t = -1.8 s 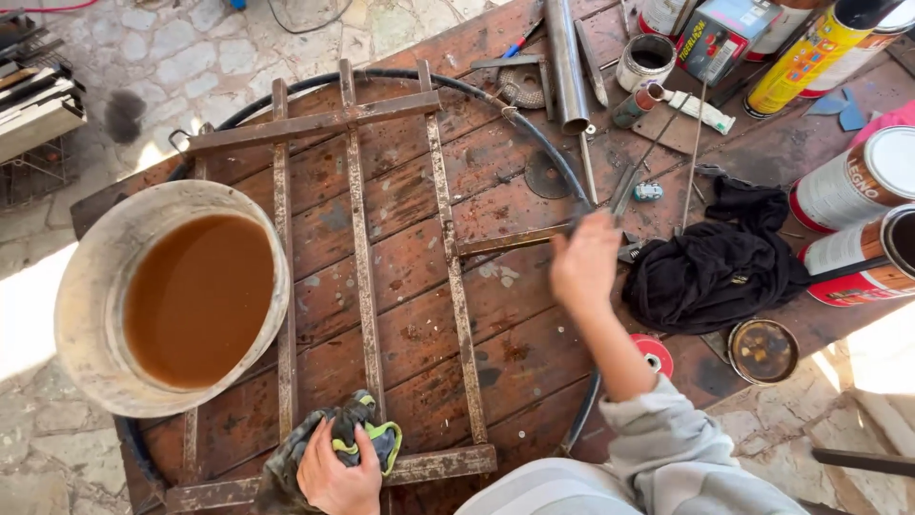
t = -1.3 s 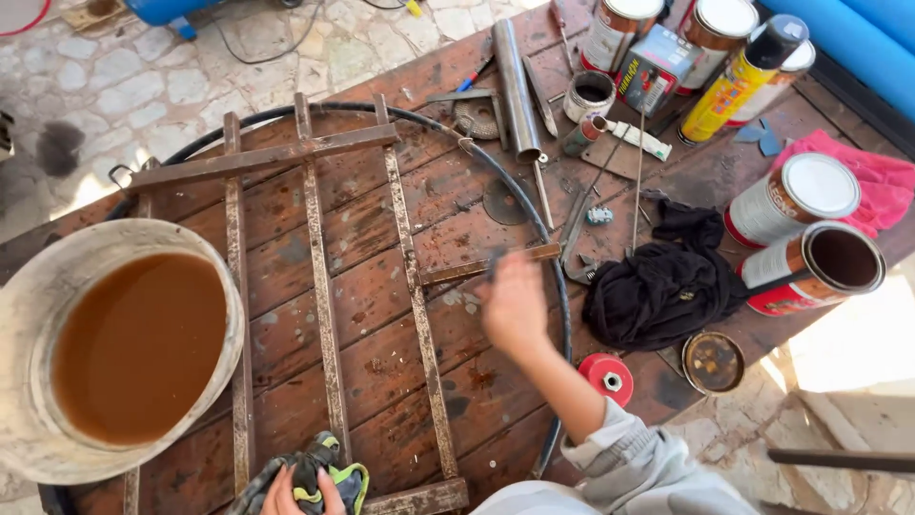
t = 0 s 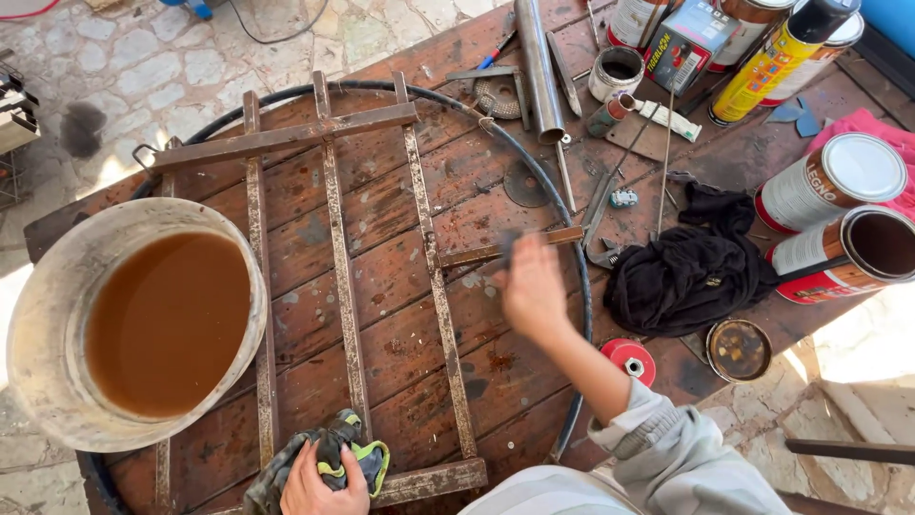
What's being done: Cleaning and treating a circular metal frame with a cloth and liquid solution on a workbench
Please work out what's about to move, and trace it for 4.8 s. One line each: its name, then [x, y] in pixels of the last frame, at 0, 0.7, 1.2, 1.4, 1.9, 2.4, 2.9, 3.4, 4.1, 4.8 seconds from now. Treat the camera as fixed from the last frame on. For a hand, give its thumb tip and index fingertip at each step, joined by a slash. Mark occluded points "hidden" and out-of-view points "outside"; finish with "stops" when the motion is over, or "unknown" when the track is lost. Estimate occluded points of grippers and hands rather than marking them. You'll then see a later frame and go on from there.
grey and neon-yellow cloth: [327, 455] [326, 457] [316, 472] [315, 474] [317, 469] [320, 464] [326, 456] [322, 460] stops
black sandpaper sheet: [509, 249] [500, 237] [448, 267] [550, 235] [542, 240] [477, 258] [527, 238] [556, 226] [559, 230] [467, 252]
right hand: [518, 277]/[518, 237] [488, 264]/[514, 233] [454, 287]/[465, 252] [522, 259]/[550, 232] [518, 258]/[547, 229] [474, 274]/[495, 242] [507, 261]/[532, 232] [527, 251]/[561, 225] [524, 255]/[557, 228] [464, 278]/[478, 245]

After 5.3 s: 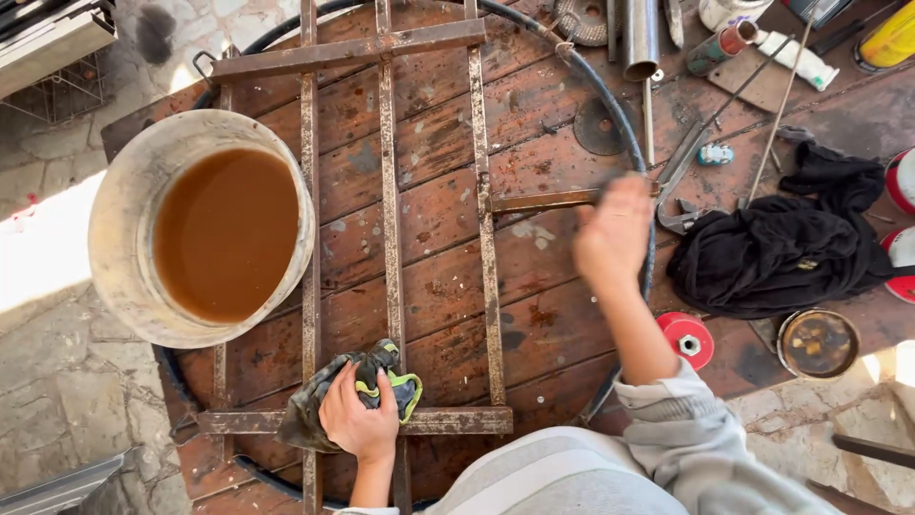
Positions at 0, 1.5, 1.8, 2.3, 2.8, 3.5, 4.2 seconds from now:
grey and neon-yellow cloth: [357, 389] [354, 389] [354, 385] [364, 387] [356, 386] [497, 222] [693, 183]
black sandpaper sheet: [610, 189] [512, 213] [535, 203] hidden hidden outside outside
left hand: [377, 369]/[357, 365] [379, 363]/[355, 360] [378, 366]/[356, 363] [390, 372]/[366, 368] [357, 369]/[356, 375] [540, 194]/[517, 186] [681, 156]/[693, 173]
right hand: [562, 212]/[594, 186] [524, 234]/[539, 194] [554, 229]/[562, 190] [581, 210]/[615, 181] [647, 186]/[661, 173] outside outside

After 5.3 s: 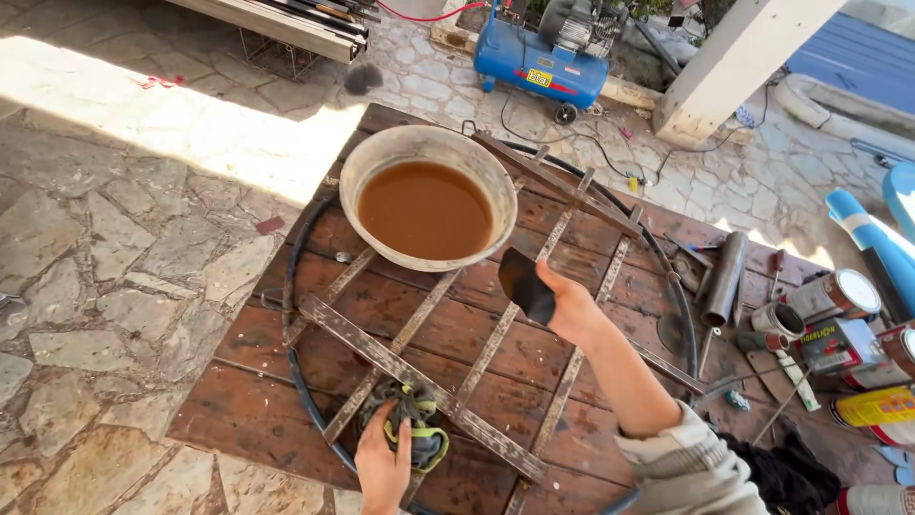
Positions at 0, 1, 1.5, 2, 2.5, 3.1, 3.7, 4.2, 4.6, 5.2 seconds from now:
black sandpaper sheet: [526, 286] [466, 171] [489, 228] [747, 350] [688, 346] [633, 341] [610, 331] [660, 358] [669, 367] [618, 331]
left hand: [404, 419]/[395, 401] [416, 428]/[406, 407] [411, 427]/[401, 406] [379, 414]/[369, 408] [402, 409]/[371, 408] [410, 421]/[381, 416] [415, 418]/[387, 412] [415, 413]/[386, 406] stops
right hand: [542, 264]/[515, 272] [450, 155]/[464, 160] [505, 205]/[478, 213] [780, 340]/[736, 327] [671, 365]/[673, 383] [632, 326]/[630, 338] [615, 313]/[612, 324] [638, 339]/[654, 354] [652, 350]/[658, 362] [613, 323]/[613, 335]

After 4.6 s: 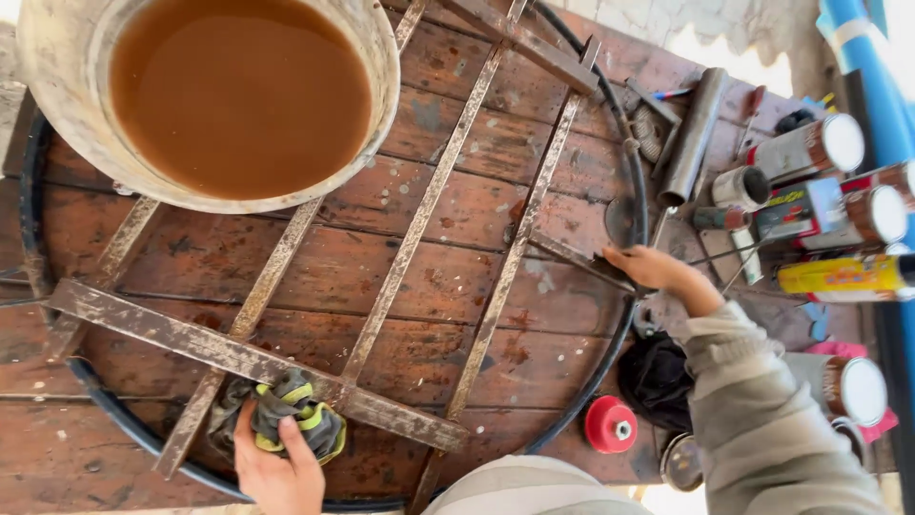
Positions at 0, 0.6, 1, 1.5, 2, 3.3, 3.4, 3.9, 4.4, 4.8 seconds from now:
black sandpaper sheet: [615, 267] [557, 244] [573, 246] [636, 280] [629, 275] [565, 243] [579, 245] [550, 234] [558, 239] [559, 240]
right hand: [596, 250]/[603, 259] [549, 240]/[551, 245] [572, 256]/[578, 246] [624, 276]/[625, 272] [634, 267]/[627, 282] [575, 221]/[574, 247] [580, 224]/[573, 252] [546, 213]/[542, 216] [550, 222]/[536, 214] [543, 209]/[560, 237]

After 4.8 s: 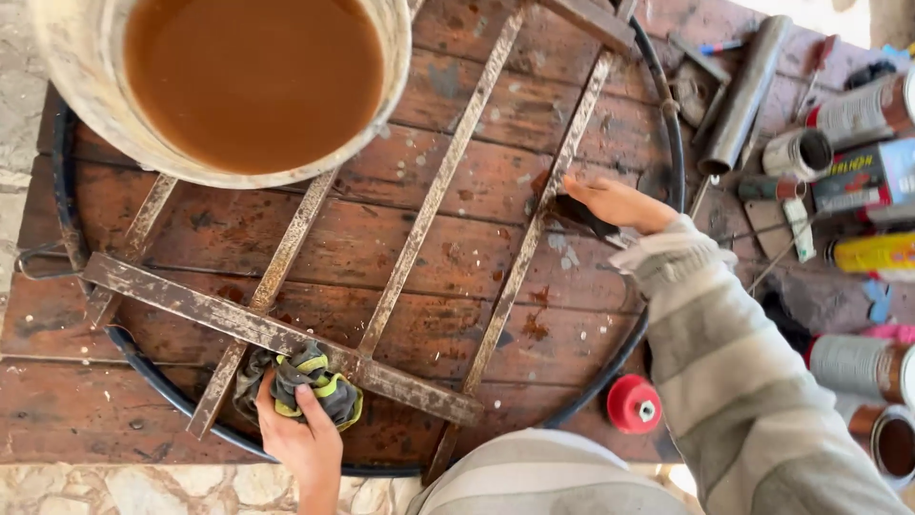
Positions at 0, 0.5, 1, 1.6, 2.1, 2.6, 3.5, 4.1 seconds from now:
black sandpaper sheet: [580, 215] [581, 217] [600, 221] [626, 244] [641, 245] [660, 254] [681, 260] [679, 264]
right hand: [563, 181]/[582, 212] [565, 184]/[581, 213] [587, 189]/[602, 225] [611, 210]/[639, 241] [626, 211]/[636, 249] [651, 222]/[656, 255] [685, 225]/[677, 255] [685, 228]/[675, 255]

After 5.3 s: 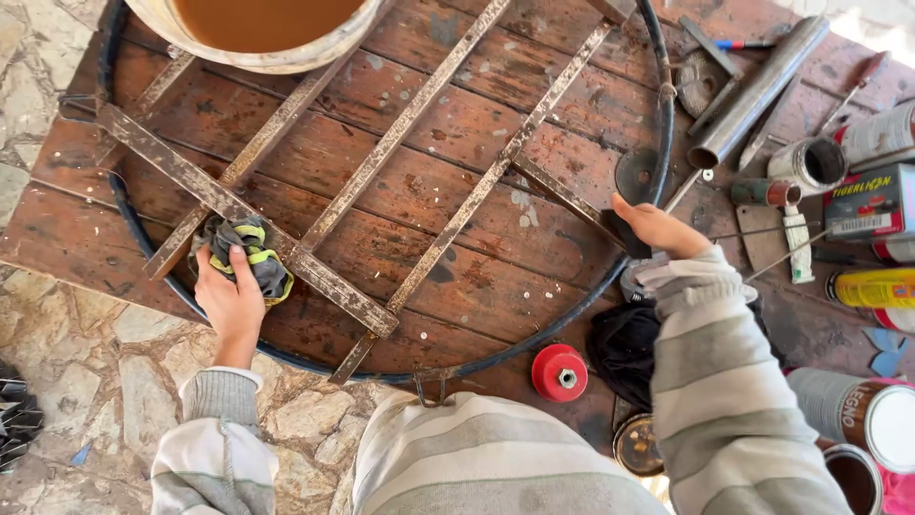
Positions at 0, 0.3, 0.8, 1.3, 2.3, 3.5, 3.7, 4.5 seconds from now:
black sandpaper sheet: [628, 233] [630, 232] [613, 218] [601, 207] [559, 169] [584, 192] [600, 198] [642, 237]
right hand: [635, 214]/[621, 206] [616, 198]/[620, 232] [610, 200]/[598, 198] [583, 179]/[583, 192] [543, 140]/[548, 166] [575, 159]/[574, 180] [592, 162]/[608, 203] [636, 202]/[646, 239]

